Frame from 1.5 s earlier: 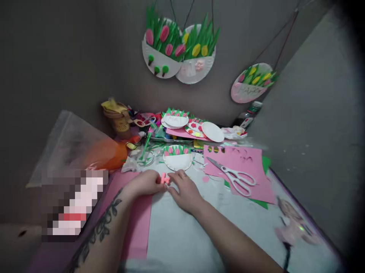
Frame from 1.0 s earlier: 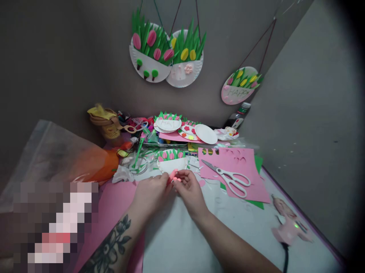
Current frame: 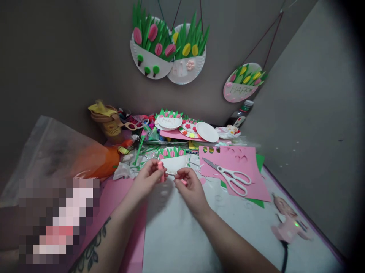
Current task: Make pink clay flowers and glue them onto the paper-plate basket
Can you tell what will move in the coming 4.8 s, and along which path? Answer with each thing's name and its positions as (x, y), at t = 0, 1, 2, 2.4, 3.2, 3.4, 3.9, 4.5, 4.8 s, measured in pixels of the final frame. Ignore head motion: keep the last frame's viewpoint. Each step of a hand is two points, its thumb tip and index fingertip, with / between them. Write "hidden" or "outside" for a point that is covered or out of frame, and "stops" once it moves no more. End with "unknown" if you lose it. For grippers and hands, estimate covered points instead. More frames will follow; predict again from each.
pink clay flower: (184, 183) (182, 207) (180, 178) stops
pink clay strip: (161, 168) (155, 173) (166, 178) (170, 183) (166, 181) (167, 181) (165, 181) (164, 179) (163, 178)
left hand: (167, 170)/(165, 166) (167, 169)/(166, 171) (177, 179)/(175, 178) (175, 183)/(180, 176) (179, 180)/(179, 176) (179, 181)/(180, 176) (178, 179)/(180, 179) (177, 179)/(179, 181) (176, 179)/(176, 181)
right hand: (175, 180)/(179, 174) (186, 211)/(182, 208) (181, 179)/(181, 176) (182, 177)/(181, 173) (181, 180)/(180, 178) (181, 180)/(181, 175) stops

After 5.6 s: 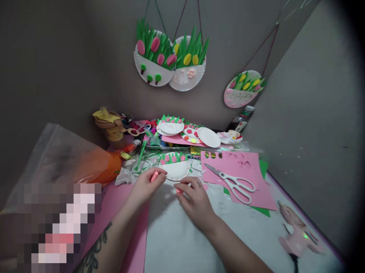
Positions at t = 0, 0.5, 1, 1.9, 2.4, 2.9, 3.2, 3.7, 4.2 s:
pink clay flower: (179, 191) (166, 198) stops
pink clay strip: (155, 176) (149, 171) (145, 168) (169, 188) (170, 190) (170, 189) (170, 189) (170, 190) (163, 174)
left hand: (167, 174)/(167, 175) (156, 165)/(159, 169) (152, 164)/(153, 166) (174, 191)/(173, 187) (176, 193)/(175, 188) (177, 192)/(175, 190) (176, 192)/(174, 189) (177, 191)/(176, 191) (164, 171)/(162, 175)
right hand: (179, 192)/(173, 186) (174, 199)/(163, 191) (167, 201)/(162, 196) (180, 192)/(176, 183) (179, 192)/(174, 190) (180, 189)/(176, 190) (179, 190)/(176, 188) (180, 190)/(175, 189) (195, 177)/(194, 177)

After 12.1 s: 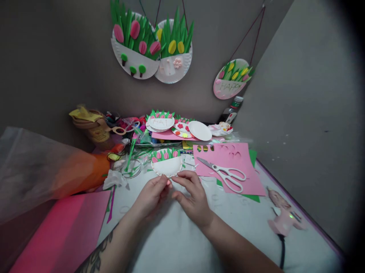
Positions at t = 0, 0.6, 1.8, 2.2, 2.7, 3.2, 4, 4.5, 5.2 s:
pink clay strip: hidden hidden hidden hidden (167, 193) (154, 188) (161, 183) (152, 180) (151, 180)
small pink clay ball: (169, 182) (182, 192) hidden hidden hidden (182, 185) (155, 202) (145, 201) (145, 196)
left hand: (168, 174)/(169, 189) (174, 181)/(181, 184) (169, 178)/(168, 190) (172, 180)/(174, 195) (168, 176)/(175, 177) (158, 171)/(163, 173) (138, 172)/(157, 166) (127, 173)/(148, 164) (123, 171)/(145, 162)
right hand: (175, 193)/(172, 178) (181, 196)/(180, 194) (176, 193)/(173, 178) (177, 190)/(172, 185) (183, 183)/(178, 182) (182, 186)/(178, 186) (161, 204)/(150, 198) (145, 233)/(142, 198) (142, 234)/(143, 193)

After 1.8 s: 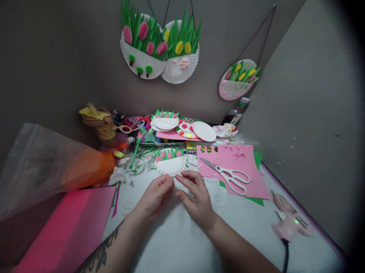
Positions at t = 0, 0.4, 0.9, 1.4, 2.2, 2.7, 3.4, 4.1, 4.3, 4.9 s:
pink clay strip: hidden hidden (171, 191) (158, 185) (164, 181) (156, 178) (155, 178) (152, 176) stops
small pink clay ball: hidden hidden hidden (185, 184) (158, 199) (149, 197) (149, 193) (142, 201) (142, 200) (144, 197)
left hand: (173, 177)/(171, 188) (176, 178)/(177, 193) (172, 175)/(179, 176) (162, 169)/(166, 172) (143, 169)/(161, 165) (132, 170)/(153, 162) (129, 167)/(150, 160) stops
right hand: (179, 191)/(176, 176) (180, 189)/(176, 183) (186, 182)/(182, 181) (185, 184)/(182, 184) (164, 202)/(154, 194) (148, 228)/(147, 194) (145, 229)/(147, 190) (144, 231)/(143, 196) stops

